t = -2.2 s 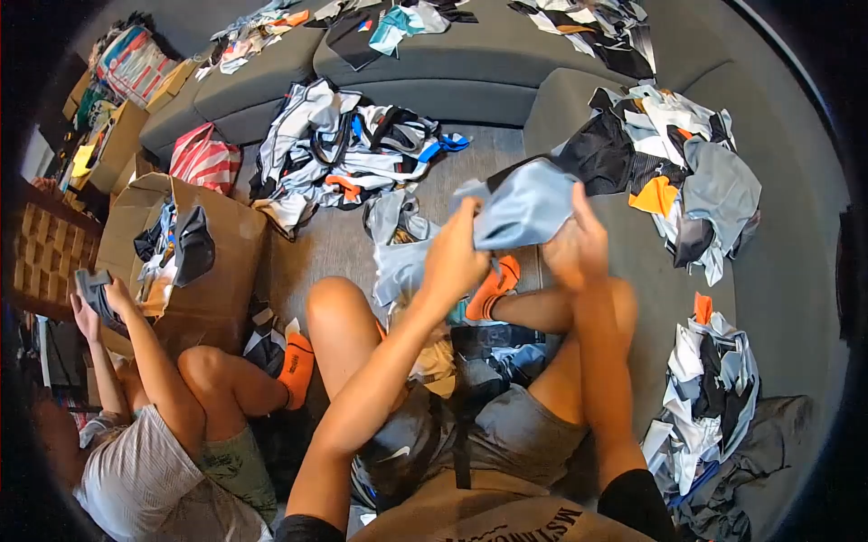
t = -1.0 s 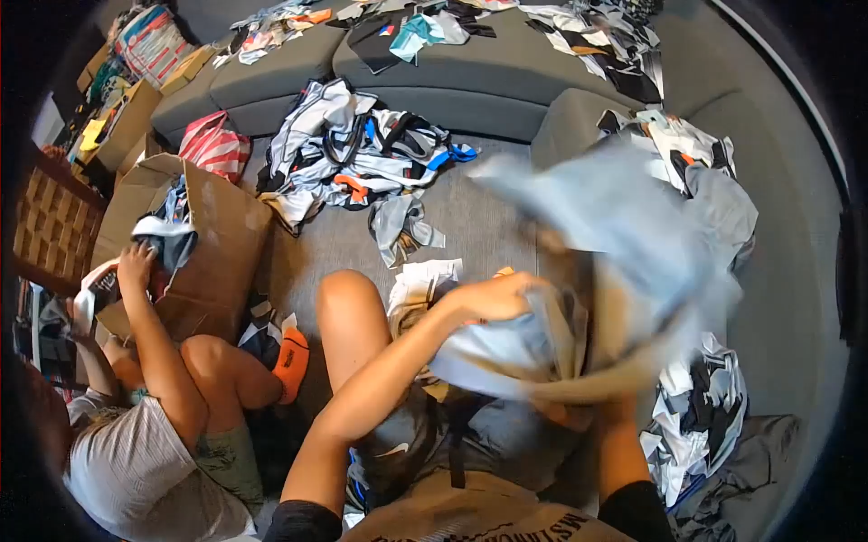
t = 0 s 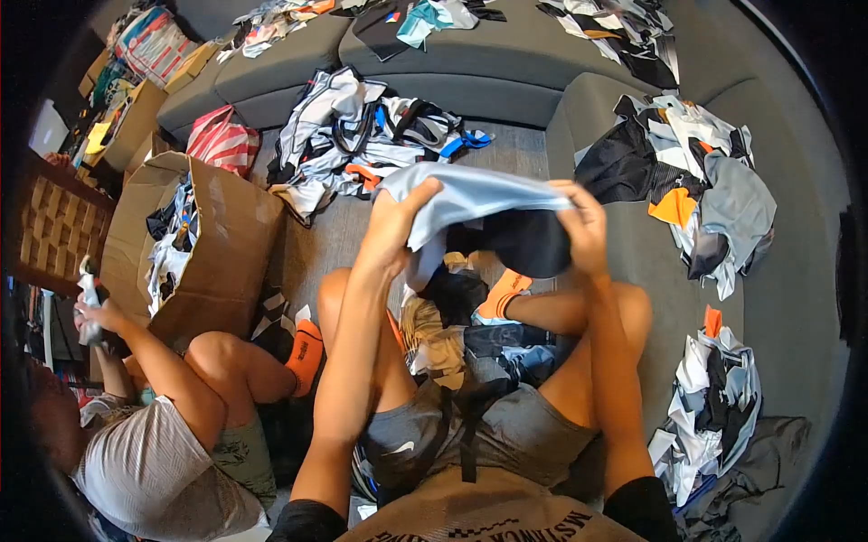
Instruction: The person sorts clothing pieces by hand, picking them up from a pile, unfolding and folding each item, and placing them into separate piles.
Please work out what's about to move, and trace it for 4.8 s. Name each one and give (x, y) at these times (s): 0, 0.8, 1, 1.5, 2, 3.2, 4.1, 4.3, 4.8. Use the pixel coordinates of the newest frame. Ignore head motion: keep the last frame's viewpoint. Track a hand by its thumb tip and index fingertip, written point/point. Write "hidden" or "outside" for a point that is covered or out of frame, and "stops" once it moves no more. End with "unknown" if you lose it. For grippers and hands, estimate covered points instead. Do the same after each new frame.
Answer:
long black and pale blue fabric piece: (488, 217) (535, 258) (538, 257) (536, 254) (478, 243) (710, 414) stops
small black fabric piece with white band: hidden hidden hidden hidden hidden hidden (534, 263) (528, 289) (517, 249)
left hand: (433, 192)/(433, 189) (485, 278)/(445, 285) (478, 280)/(435, 286) (476, 278)/(435, 288) (401, 194)/(421, 191) (490, 344)/(481, 329) (435, 197)/(432, 202) (488, 242)/(484, 236) (492, 220)/(485, 220)
right hand: (553, 210)/(545, 197) (628, 193)/(621, 184) (627, 193)/(619, 185) (614, 192)/(604, 195) (468, 265)/(462, 273) (738, 457)/(741, 448) (532, 250)/(537, 241) (552, 232)/(535, 236) (560, 237)/(544, 246)

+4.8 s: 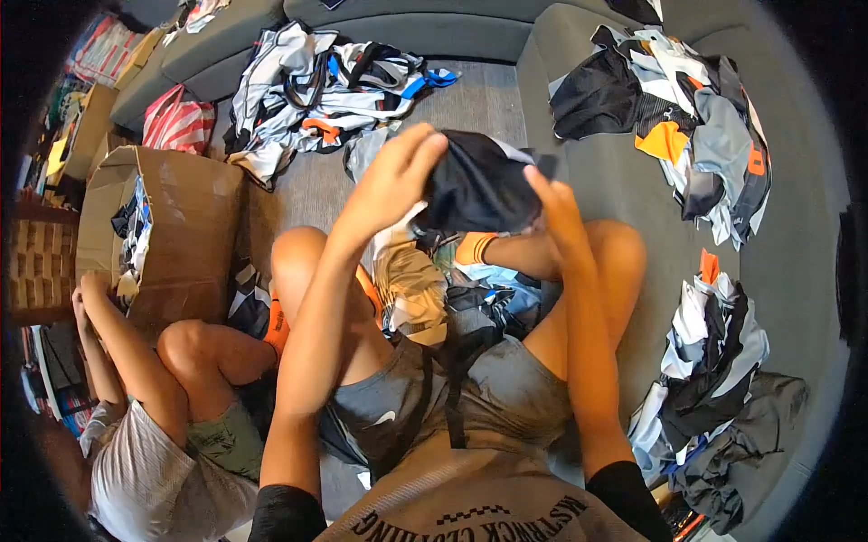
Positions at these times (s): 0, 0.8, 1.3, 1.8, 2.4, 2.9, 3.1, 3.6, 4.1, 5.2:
small black fabric piece with white band: (481, 187) (454, 185) (488, 229) (496, 187) (489, 196) (474, 210) (718, 100) (735, 109) stops
left hand: (448, 154)/(441, 156) (423, 140)/(412, 129) (495, 191)/(497, 181) (481, 172)/(486, 163) (481, 174)/(489, 164) (460, 161)/(468, 147) (443, 168)/(447, 154) (480, 258)/(477, 255) (498, 315)/(501, 315) (496, 323)/(497, 323)
right hand: (535, 172)/(518, 182) (525, 192)/(513, 195) (515, 188)/(511, 184) (539, 185)/(550, 176) (551, 182)/(564, 165) (524, 210)/(531, 214) (724, 187)/(722, 178) (540, 186)/(529, 177) (537, 177)/(527, 173) (529, 206)/(522, 201)

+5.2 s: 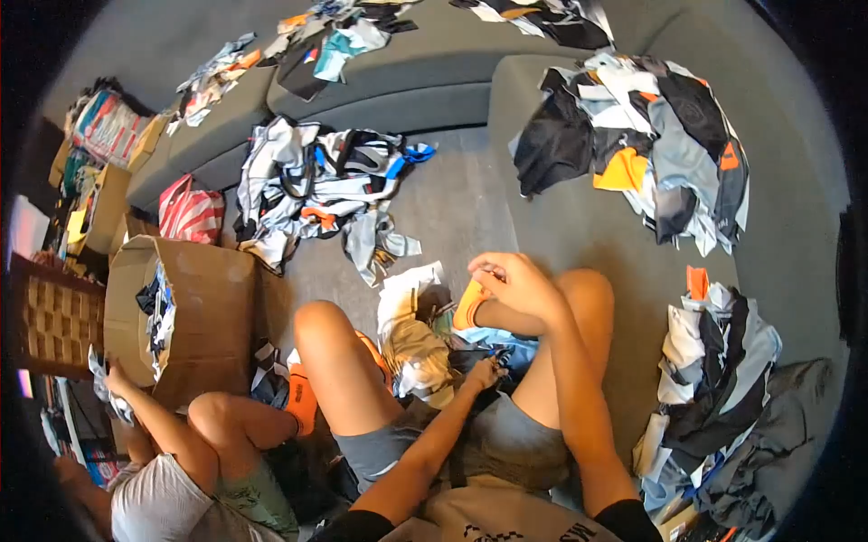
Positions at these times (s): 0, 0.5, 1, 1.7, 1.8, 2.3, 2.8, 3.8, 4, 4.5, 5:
large black and blue-gray fabric piece with stripes: (498, 369) (518, 365) (444, 408) (394, 255) (410, 258) (410, 273) (394, 267) (372, 272) (378, 271) (398, 256) (429, 258)
left hand: (497, 379)/(499, 380) (522, 375)/(521, 377) (442, 408)/(450, 403) (403, 338)/(406, 342) (408, 348)/(408, 353) (373, 265)/(365, 248) (371, 260)/(364, 249) (340, 255)/(343, 258) (336, 252)/(341, 256) (306, 250)/(309, 254) (383, 288)/(375, 260)
right hand: (482, 276)/(476, 272) (479, 284)/(473, 277) (473, 383)/(443, 371) (394, 212)/(388, 209) (409, 223)/(404, 221) (404, 243)/(403, 248) (398, 258)/(400, 247) (386, 260)/(385, 262) (396, 247)/(392, 252) (477, 177)/(466, 180) (481, 180)/(468, 181)

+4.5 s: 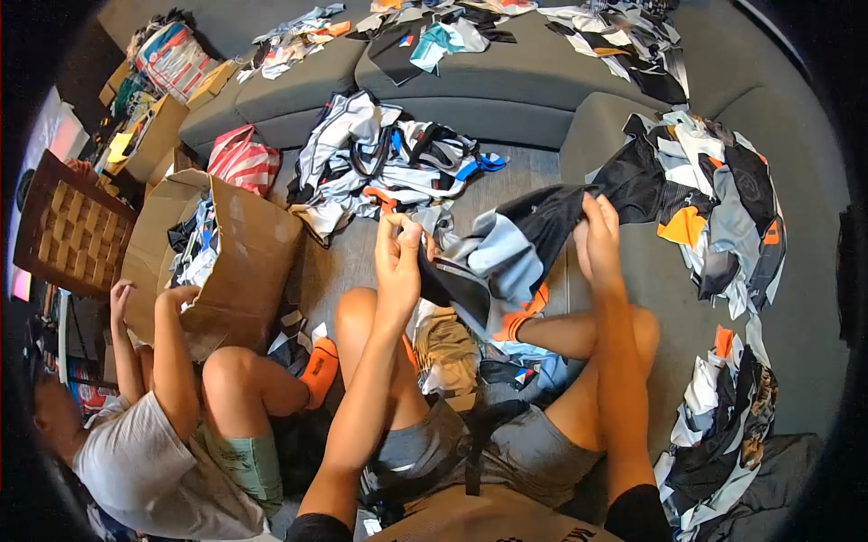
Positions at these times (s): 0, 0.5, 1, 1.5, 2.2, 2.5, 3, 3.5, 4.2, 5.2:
large black and blue-gray fabric piece with stripes: (502, 255) (523, 264) (466, 291) (480, 289) (479, 265) (477, 264) (486, 264) (498, 262) (482, 290) (515, 248)
left hand: (416, 226)/(417, 231) (473, 282)/(470, 253) (470, 266)/(463, 261) (446, 247)/(439, 249) (403, 236)/(403, 241) (379, 226)/(384, 230) (403, 237)/(406, 237) (432, 269)/(432, 263) (465, 284)/(465, 278) (437, 261)/(435, 236)
right hand: (580, 202)/(570, 202) (583, 205)/(572, 203) (513, 252)/(500, 228) (522, 245)/(514, 227) (567, 226)/(558, 204) (557, 229)/(547, 209) (551, 234)/(545, 221) (545, 240)/(542, 226) (491, 280)/(481, 267) (570, 220)/(570, 195)

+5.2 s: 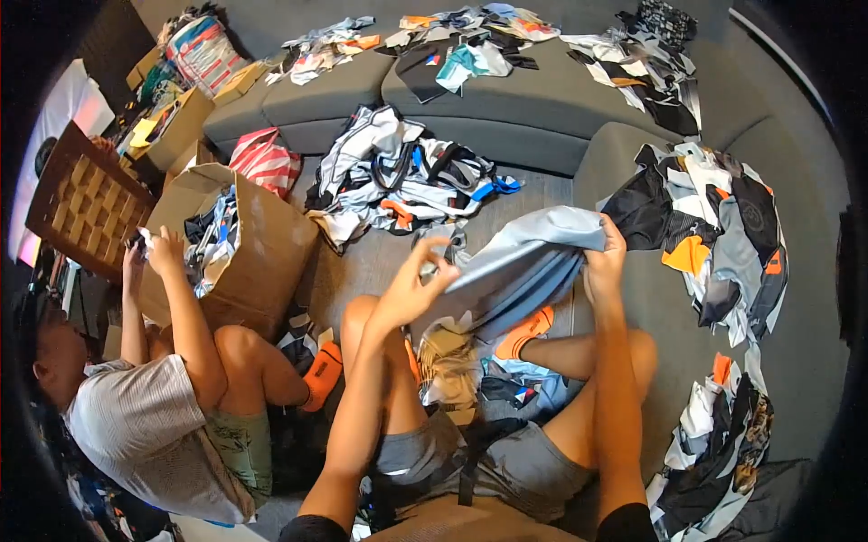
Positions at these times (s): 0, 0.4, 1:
large black and blue-gray fabric piece with stripes: (525, 264) (524, 280) (494, 299)
left hand: (452, 272)/(451, 248) (478, 317)/(488, 289) (460, 286)/(474, 262)
right hand: (578, 242)/(579, 219) (553, 261)/(548, 238) (511, 285)/(507, 271)

